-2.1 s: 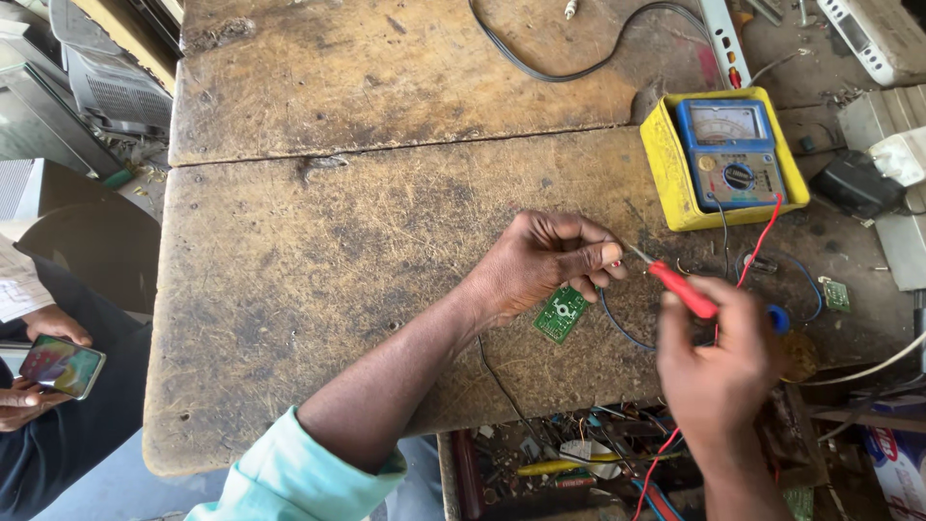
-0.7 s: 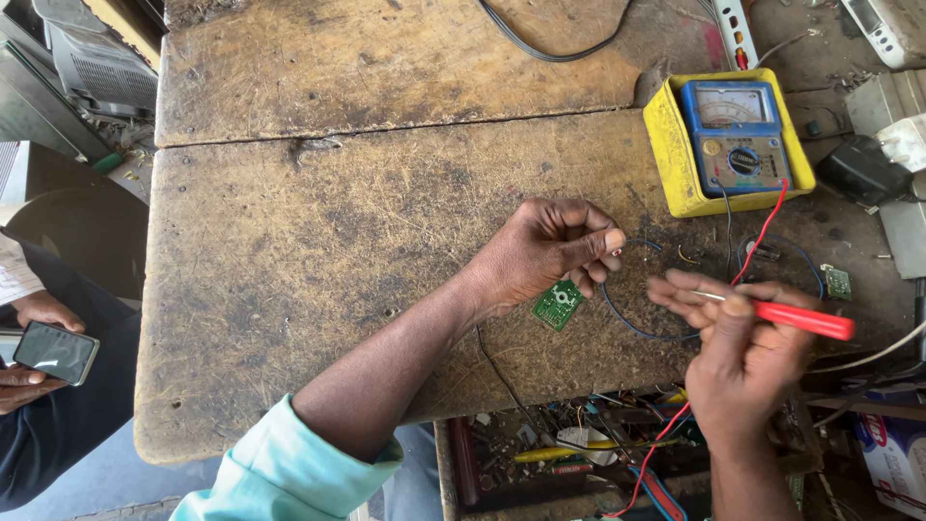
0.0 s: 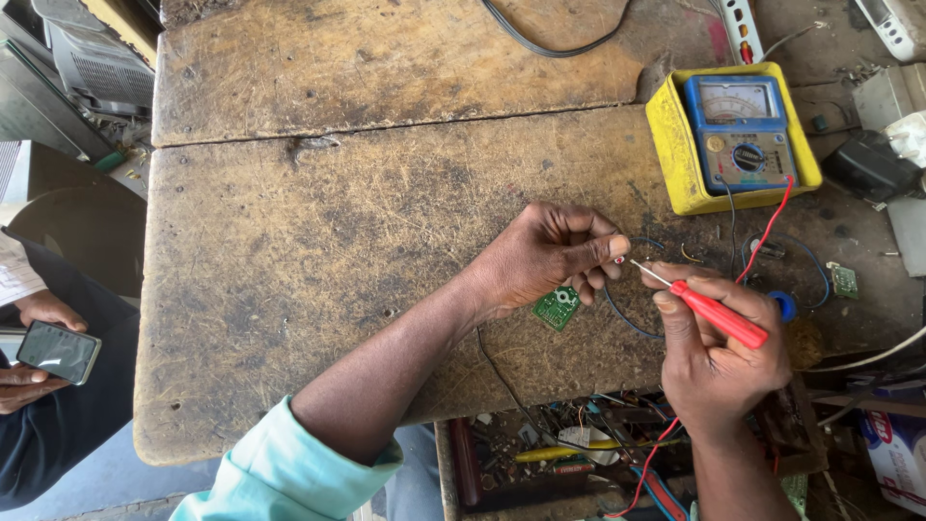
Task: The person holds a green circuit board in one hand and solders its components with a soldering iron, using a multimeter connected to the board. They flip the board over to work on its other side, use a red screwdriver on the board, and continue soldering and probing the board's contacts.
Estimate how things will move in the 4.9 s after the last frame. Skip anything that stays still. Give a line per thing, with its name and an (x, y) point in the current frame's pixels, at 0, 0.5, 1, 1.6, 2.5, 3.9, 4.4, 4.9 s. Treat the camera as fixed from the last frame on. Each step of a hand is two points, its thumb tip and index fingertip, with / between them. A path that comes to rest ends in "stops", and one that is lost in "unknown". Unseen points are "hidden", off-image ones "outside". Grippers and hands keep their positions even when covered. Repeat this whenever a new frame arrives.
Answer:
red screwdriver: (706, 307) (689, 312) (683, 312) (736, 301) (674, 297) (706, 284) (707, 302) (704, 300)
left hand: (619, 244)/(622, 258) (620, 249)/(623, 261) (620, 257)/(625, 262) (622, 260)/(627, 266) (619, 270)/(629, 269) (620, 277)/(636, 263) (616, 284)/(629, 272) (615, 284)/(628, 272)
right hand: (666, 292)/(699, 283) (652, 293)/(680, 283) (645, 295)/(672, 283) (702, 296)/(704, 285) (633, 282)/(644, 269) (680, 283)/(677, 267) (665, 288)/(701, 277) (662, 289)/(703, 278)

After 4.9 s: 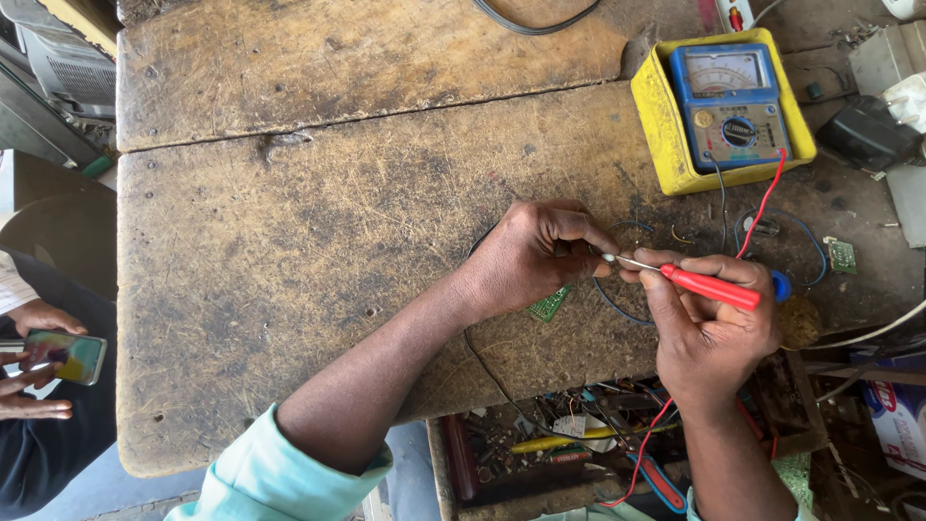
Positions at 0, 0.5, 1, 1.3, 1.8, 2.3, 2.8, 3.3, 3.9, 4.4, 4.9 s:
red screwdriver: (696, 282) (693, 281) (693, 281) (693, 281) (681, 277) (691, 277) (690, 278) (677, 280) (728, 275) (694, 275) (684, 275)
small metal electronic component: (602, 256) (602, 257) (602, 257) (602, 257) (599, 258) (604, 255) (604, 256) (603, 245) (602, 233) stops
left hand: (604, 270)/(617, 257) (604, 270)/(615, 257) (606, 271)/(615, 257) (605, 269)/(616, 258) (599, 266)/(611, 259) (605, 266)/(614, 253) (604, 266)/(614, 253) (601, 264)/(609, 252) (600, 224)/(609, 217) (600, 226)/(607, 226) (601, 229)/(609, 229)
right hand: (653, 273)/(694, 260) (650, 272)/(688, 259) (650, 272)/(686, 258) (649, 271)/(685, 257) (641, 272)/(673, 257) (649, 269)/(683, 257) (648, 269)/(682, 257) (640, 270)/(672, 258) (698, 267)/(697, 247) (657, 262)/(685, 250) (647, 267)/(675, 251)

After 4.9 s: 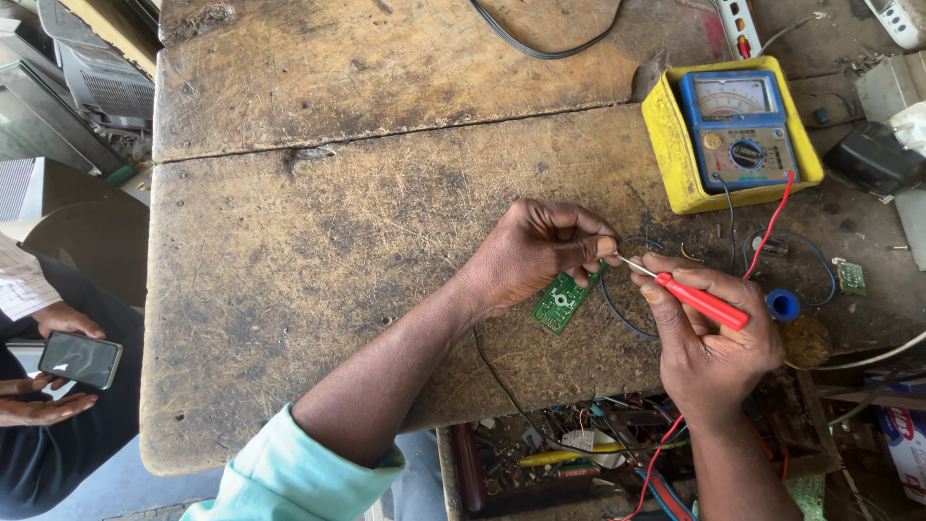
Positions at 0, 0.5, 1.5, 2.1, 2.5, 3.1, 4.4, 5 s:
red screwdriver: (689, 294) (786, 361) hidden (654, 323) (643, 309) stops
small metal electronic component: (611, 256) (612, 259) (605, 263) (606, 248) (606, 248) (622, 257) (625, 265) (627, 268)
small white plastic knob: hidden hidden hidden (610, 244) (611, 247) (628, 257) (632, 265) (633, 268)
left hand: (608, 248)/(616, 248) (606, 250)/(616, 249) (598, 257)/(614, 251) (602, 255)/(617, 241) (604, 258)/(621, 243) (621, 271)/(632, 257) (625, 278)/(631, 263) (625, 276)/(629, 266)
right hand: (653, 285)/(679, 270) (773, 353)/(796, 339) outside (644, 342)/(655, 301) (714, 276)/(719, 256) (713, 257)/(720, 251) (648, 271)/(658, 260) (649, 273)/(657, 262)

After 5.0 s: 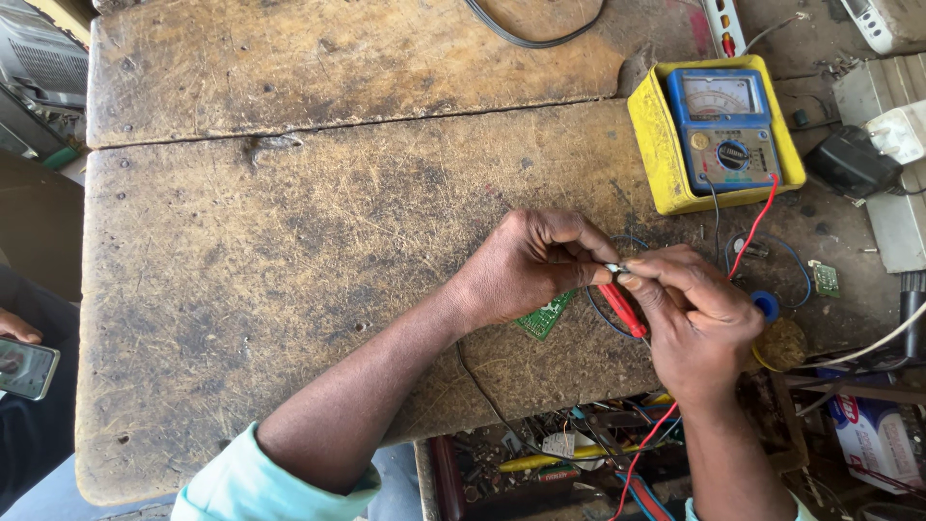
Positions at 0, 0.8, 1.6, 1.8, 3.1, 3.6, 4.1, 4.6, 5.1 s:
small metal electronic component: (608, 268) (609, 268) (613, 258) (613, 258) (616, 258) (611, 250) (611, 240) (614, 245) (618, 251)
small white plastic knob: (613, 268) (616, 267) (618, 258) (625, 256) (672, 242) (663, 244) (732, 230) hidden hidden
left hand: (605, 276)/(609, 266) (607, 278)/(614, 267) (606, 268)/(615, 256) (605, 264)/(612, 250) (604, 263)/(617, 237) (600, 255)/(612, 233) (598, 243)/(611, 227) (586, 243)/(601, 230) (602, 256)/(610, 237)
right hand: (629, 273)/(637, 263) (627, 274)/(636, 260) (642, 259)/(651, 232) (615, 271)/(618, 246) (667, 256)/(676, 232) (656, 257)/(672, 239) (730, 240)/(739, 232) (570, 433)/(583, 418) (614, 268)/(627, 252)

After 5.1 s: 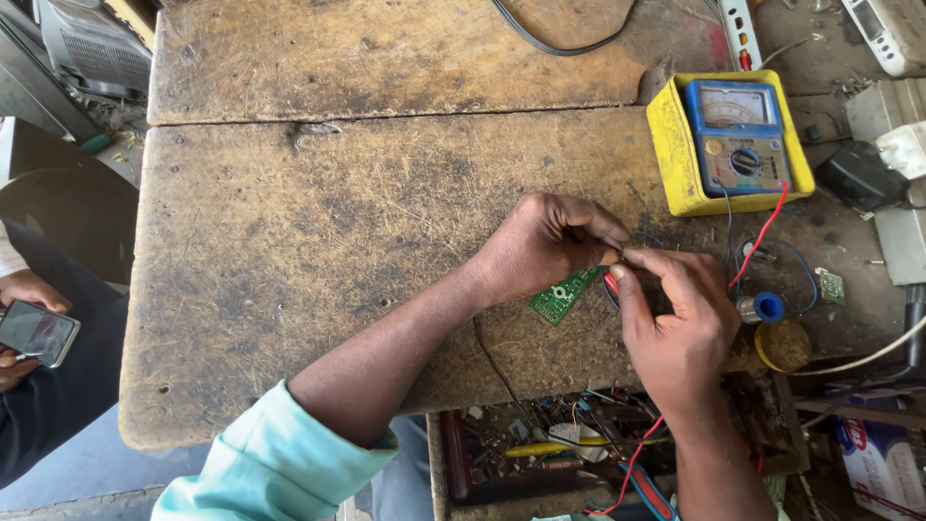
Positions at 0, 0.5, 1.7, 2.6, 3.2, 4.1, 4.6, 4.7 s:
long green circuit board with tan back: (566, 291) (566, 291) (566, 291) (576, 275) (611, 275) (651, 271) (642, 273) (643, 274)
small metal electronic component: (629, 254) (632, 259) hidden hidden hidden hidden (638, 238) (642, 241)
left hand: (613, 258)/(622, 240) (623, 264)/(638, 250) (620, 259)/(630, 251) (595, 282)/(630, 220) (612, 226)/(626, 205) (618, 256)/(647, 218) (625, 256)/(621, 241) (621, 254)/(612, 234)
right hand: (624, 269)/(637, 254) (639, 267)/(650, 261) (661, 272)/(663, 270) (618, 311)/(640, 283) (610, 313)/(651, 271) (655, 313)/(671, 278) (653, 315)/(636, 283) (655, 315)/(637, 283)

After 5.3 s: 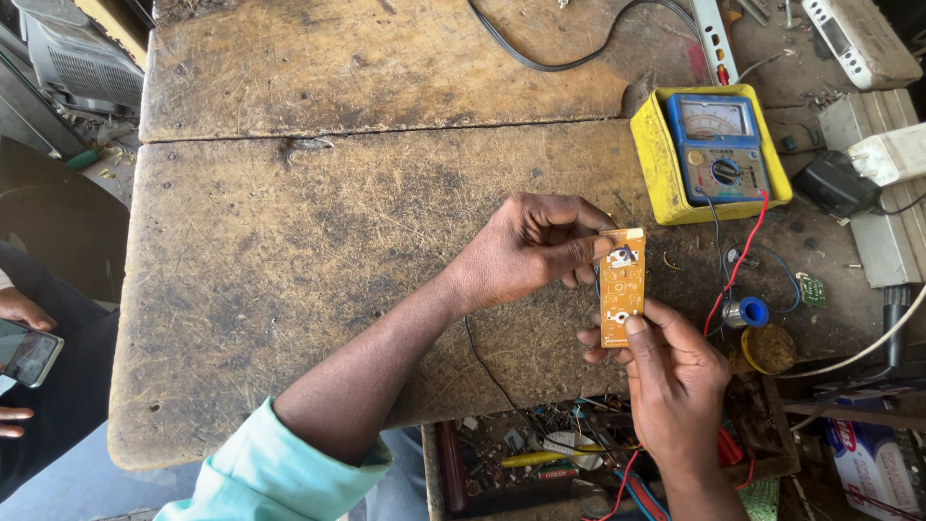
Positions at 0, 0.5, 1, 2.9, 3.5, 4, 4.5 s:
long green circuit board with tan back: (622, 287) (629, 270) (620, 270) (572, 281) (584, 286) (592, 288) (594, 291)
soldering iron: hidden hidden hidden hidden (829, 408) (793, 394) (749, 387)
left hand: (602, 250)/(616, 243) (609, 260)/(617, 215) (618, 274)/(627, 246) (572, 276)/(592, 254) (585, 276)/(604, 261) (589, 277)/(612, 265) (594, 282)/(614, 273)
right hand: (635, 322)/(621, 293) (627, 307)/(642, 274) (579, 315)/(627, 271) unknown

